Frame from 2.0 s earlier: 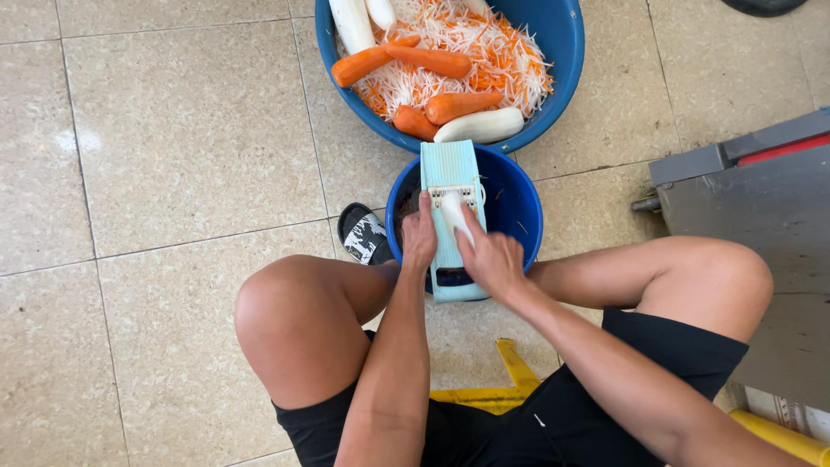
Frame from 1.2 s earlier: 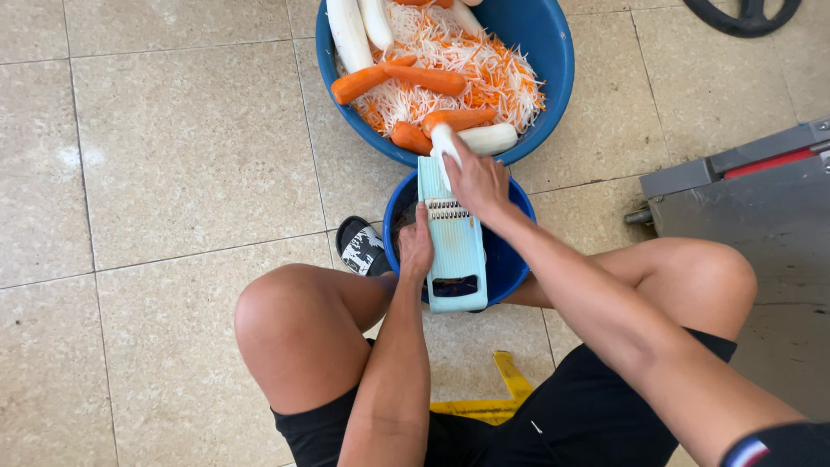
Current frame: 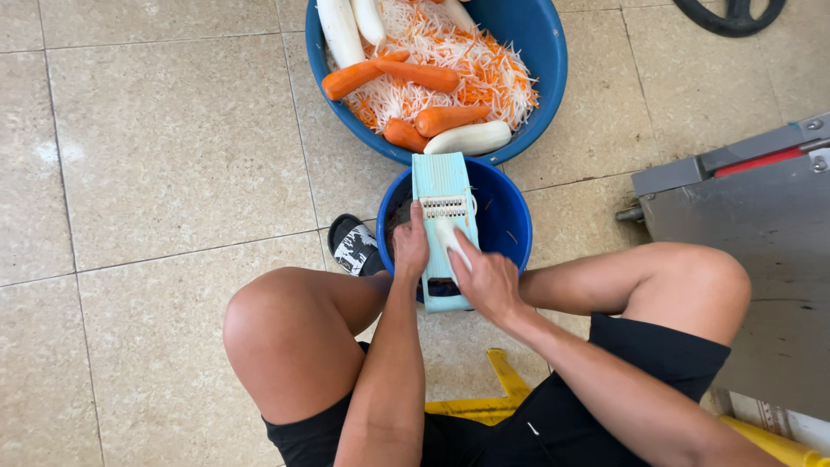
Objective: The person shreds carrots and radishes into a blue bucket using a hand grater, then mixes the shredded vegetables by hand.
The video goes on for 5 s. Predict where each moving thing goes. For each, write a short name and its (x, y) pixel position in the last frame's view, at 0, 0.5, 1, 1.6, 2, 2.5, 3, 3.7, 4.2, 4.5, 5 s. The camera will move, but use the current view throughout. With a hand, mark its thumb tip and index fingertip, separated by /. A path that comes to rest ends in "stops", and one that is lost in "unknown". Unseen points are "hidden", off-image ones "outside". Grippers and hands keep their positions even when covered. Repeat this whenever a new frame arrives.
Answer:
white radish piece: (453, 244) (452, 217) (447, 185) (453, 210) (439, 144) (470, 240) (491, 224) (475, 236) (462, 242) (462, 241) (473, 235)
left hand: (416, 201)/(430, 227) (414, 203)/(426, 228) (416, 204)/(428, 228) (417, 203)/(429, 225) (417, 205)/(428, 230) (421, 203)/(432, 226) (452, 227)/(445, 214) (419, 193)/(398, 197) (442, 184)/(433, 179) (445, 170)/(440, 165) (441, 215)/(443, 200)
right hand: (451, 255)/(456, 230) (449, 225)/(455, 204) (446, 191)/(451, 173) (454, 210)/(457, 194) (436, 147)/(440, 133) (471, 240)/(475, 226) (499, 220)/(491, 214) (479, 241)/(476, 227) (466, 247)/(468, 231) (465, 249)/(467, 230) (479, 237)/(471, 227)

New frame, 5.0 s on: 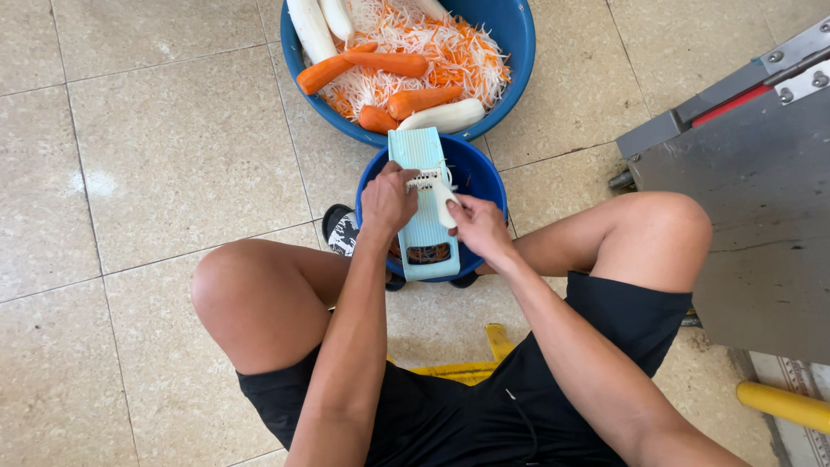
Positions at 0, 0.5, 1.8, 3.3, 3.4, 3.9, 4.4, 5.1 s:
light blue hand grater: (423, 204) (423, 204) (441, 184) (425, 203) stops
white radish piece: (445, 204) (452, 194) (475, 173) (420, 179) (404, 123) (418, 157) (420, 170) (408, 118)
left hand: (413, 188)/(414, 174) (402, 167)/(397, 169) (429, 187)/(422, 176) (392, 178)/(413, 199) stops
right hand: (449, 204)/(444, 197) (455, 198)/(452, 190) (474, 181)/(479, 166) (424, 192)/(423, 176) (402, 128)/(403, 116) (420, 169)/(422, 157) (422, 180)/(424, 169) (409, 123)/(415, 129)

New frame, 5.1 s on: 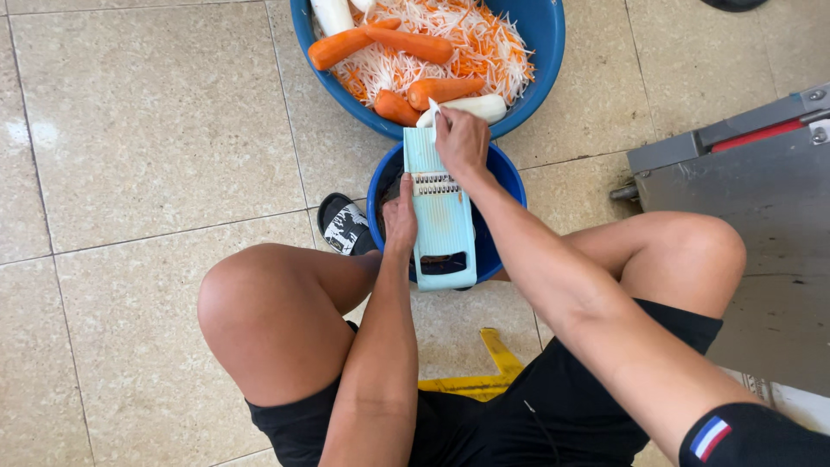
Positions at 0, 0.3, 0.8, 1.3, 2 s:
white radish piece: (434, 113) (452, 208) (455, 214) (452, 190) (455, 210)
right hand: (436, 119)/(440, 126) (453, 218)/(459, 204) (453, 224)/(461, 222) (451, 197)/(462, 195) (454, 214)/(462, 216)

